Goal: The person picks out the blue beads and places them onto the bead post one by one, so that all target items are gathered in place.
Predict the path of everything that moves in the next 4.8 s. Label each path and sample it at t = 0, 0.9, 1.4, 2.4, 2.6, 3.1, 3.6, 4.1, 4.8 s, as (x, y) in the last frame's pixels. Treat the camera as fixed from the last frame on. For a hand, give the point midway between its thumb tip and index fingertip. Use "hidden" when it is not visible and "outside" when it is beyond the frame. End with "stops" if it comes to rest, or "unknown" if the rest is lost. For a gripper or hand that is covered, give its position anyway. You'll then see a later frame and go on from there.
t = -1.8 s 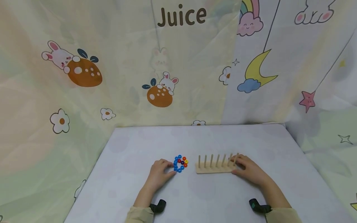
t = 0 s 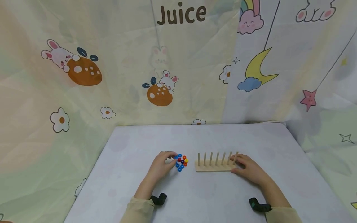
blue bead: (176, 158) (198, 152) (199, 155) (198, 162) stops
left hand: (178, 159) (201, 152) (201, 156) (200, 163) (200, 164) (198, 163) (177, 158) (174, 163) (175, 164)

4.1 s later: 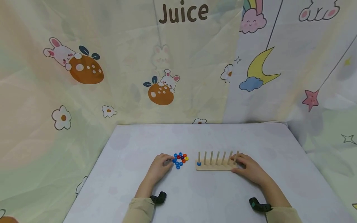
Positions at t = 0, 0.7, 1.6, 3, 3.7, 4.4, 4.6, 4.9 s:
blue bead: (174, 160) (174, 161) (173, 159) (197, 150) (200, 154) (200, 161) stops
left hand: (175, 162) (176, 163) (175, 160) (200, 152) (203, 154) (203, 162) stops

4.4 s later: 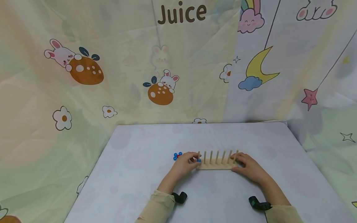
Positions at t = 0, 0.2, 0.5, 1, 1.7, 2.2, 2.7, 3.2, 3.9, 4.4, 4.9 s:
blue bead: (178, 166) (178, 166) (178, 166) (178, 166) (178, 166) (178, 166) (178, 167) (178, 163) (183, 154) (192, 150) (198, 150)
left hand: (202, 161) (202, 162) (202, 163) (188, 161) (178, 168) (179, 168) (179, 168) (180, 166) (185, 156) (194, 152) (200, 152)

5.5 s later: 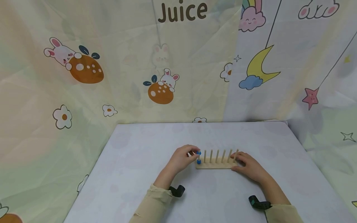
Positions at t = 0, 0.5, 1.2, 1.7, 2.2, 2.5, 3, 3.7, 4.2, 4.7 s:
blue bead: (175, 157) (175, 157) (175, 157) (175, 157) (175, 157) (175, 157) (175, 157) (174, 156) (178, 152) (186, 148)
left hand: (201, 154) (200, 159) (199, 162) (185, 159) (174, 158) (175, 158) (176, 158) (176, 158) (180, 154) (188, 150)

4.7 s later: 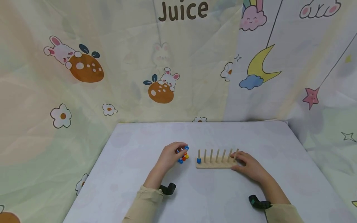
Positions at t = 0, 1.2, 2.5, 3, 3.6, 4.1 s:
blue bead: (186, 147) (199, 150) (199, 158) stops
left hand: (189, 150) (202, 152) (199, 159) (184, 156) (178, 160) (180, 160)

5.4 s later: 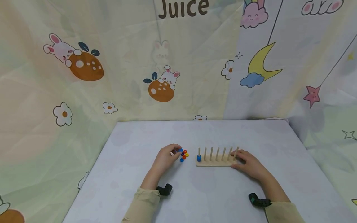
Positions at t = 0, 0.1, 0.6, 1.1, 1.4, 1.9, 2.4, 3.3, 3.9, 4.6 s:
blue bead: (181, 151) (182, 149) (192, 147) (199, 147) (199, 148) (199, 150) (199, 155) stops
left hand: (183, 152) (184, 151) (195, 148) (201, 149) (202, 149) (202, 152) (201, 155) (192, 158) (183, 161) (183, 160)

